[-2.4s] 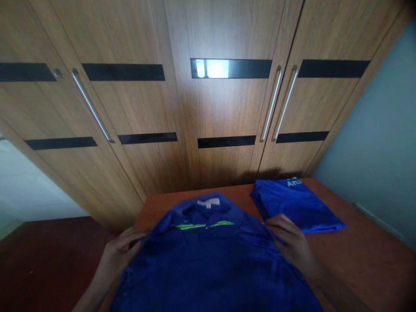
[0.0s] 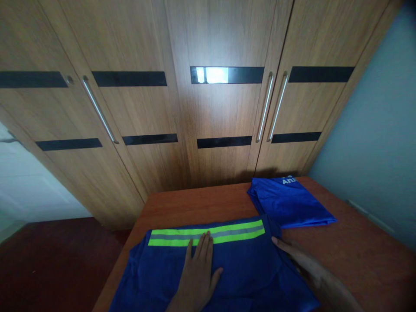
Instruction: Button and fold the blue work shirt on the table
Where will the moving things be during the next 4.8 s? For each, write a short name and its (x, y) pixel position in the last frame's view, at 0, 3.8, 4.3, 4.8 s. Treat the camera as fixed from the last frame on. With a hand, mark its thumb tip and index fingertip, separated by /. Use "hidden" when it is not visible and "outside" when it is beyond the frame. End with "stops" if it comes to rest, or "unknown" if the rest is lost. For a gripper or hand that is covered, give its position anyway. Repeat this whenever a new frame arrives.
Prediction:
blue work shirt with reflective stripes: (218, 264) (194, 260) (190, 266) (192, 267)
left hand: (219, 266)/(217, 237) (179, 277)/(177, 263) unknown
right hand: (274, 237)/(266, 244) (242, 288)/(234, 258) (239, 287)/(222, 264) (212, 255)/(206, 233)

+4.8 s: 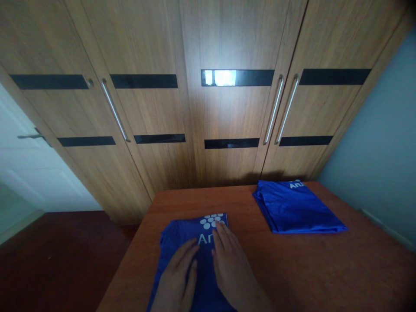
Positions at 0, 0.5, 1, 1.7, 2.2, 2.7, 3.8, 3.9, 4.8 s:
blue work shirt with reflective stripes: (197, 263) (199, 257) (207, 257) (213, 261) (214, 259) (223, 255) (293, 205) (293, 205) (301, 206)
left hand: (198, 258)/(199, 242) (194, 256)/(196, 236) (180, 252)/(166, 239) (176, 261)/(187, 257) unknown
right hand: (217, 253)/(212, 231) (211, 261)/(207, 236) (234, 260)/(231, 237) (248, 257)/(250, 246) (247, 262)/(250, 243) (260, 262)/(264, 237) (315, 208)/(317, 196) (315, 211)/(316, 199) (225, 225)/(219, 228)

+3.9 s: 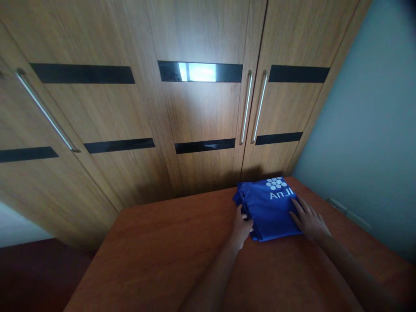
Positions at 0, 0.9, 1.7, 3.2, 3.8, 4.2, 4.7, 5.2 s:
left hand: (254, 222)/(243, 206) (200, 249)/(206, 238) (200, 250)/(207, 241) stops
right hand: (293, 211)/(293, 198) (201, 244)/(195, 249) stops

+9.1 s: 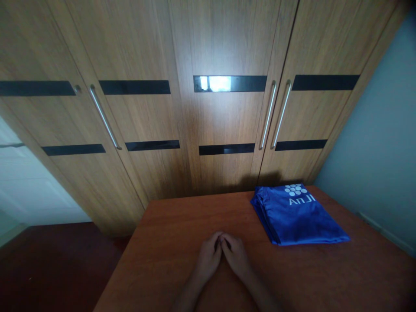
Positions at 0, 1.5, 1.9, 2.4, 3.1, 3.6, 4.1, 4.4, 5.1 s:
blue work shirt with reflective stripes: (300, 214) (300, 214) (300, 214) (300, 214) (300, 214) (300, 214) (298, 215) (290, 217) (242, 238)
left hand: (221, 243)/(228, 237) (221, 243)/(228, 237) (221, 242)/(228, 237) (221, 243)/(228, 236) (221, 243)/(227, 236) (222, 244)/(228, 239) (222, 242)/(226, 237) (234, 234)/(230, 221) (213, 247)/(210, 228)
right hand: (222, 240)/(215, 242) (222, 239)/(215, 242) (223, 239)/(215, 241) (223, 240)/(216, 243) (223, 240)/(215, 242) (243, 230)/(238, 227) (311, 206)/(314, 199) (303, 209)/(305, 202) (265, 229)/(266, 215)

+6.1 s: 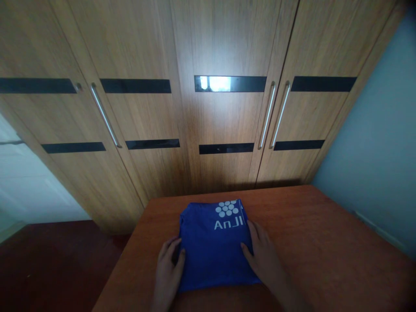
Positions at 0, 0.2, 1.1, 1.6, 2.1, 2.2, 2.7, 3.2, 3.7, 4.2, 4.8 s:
blue work shirt with reflective stripes: (214, 246) (215, 246) (215, 246) (215, 246) (215, 246) (215, 246) (239, 241) (251, 244) (247, 244) (239, 256) (239, 238)
left hand: (183, 248)/(183, 241) (183, 246)/(185, 240) (187, 243)/(185, 235) (191, 234)/(191, 222) (214, 237)/(214, 216) (215, 236)/(216, 217) (224, 234)/(226, 230) (191, 253)/(208, 235) (196, 246)/(209, 236) (182, 257)/(197, 246) (200, 187)/(198, 180)
right hand: (244, 242)/(246, 222) (221, 274)/(220, 238) (215, 239)/(209, 227) (206, 237)/(207, 223) (214, 213)/(212, 214) (216, 213)/(213, 214) (275, 199)/(266, 201) (318, 232)/(306, 220) (294, 259)/(272, 239) (283, 260)/(272, 257) (258, 181)/(258, 176)

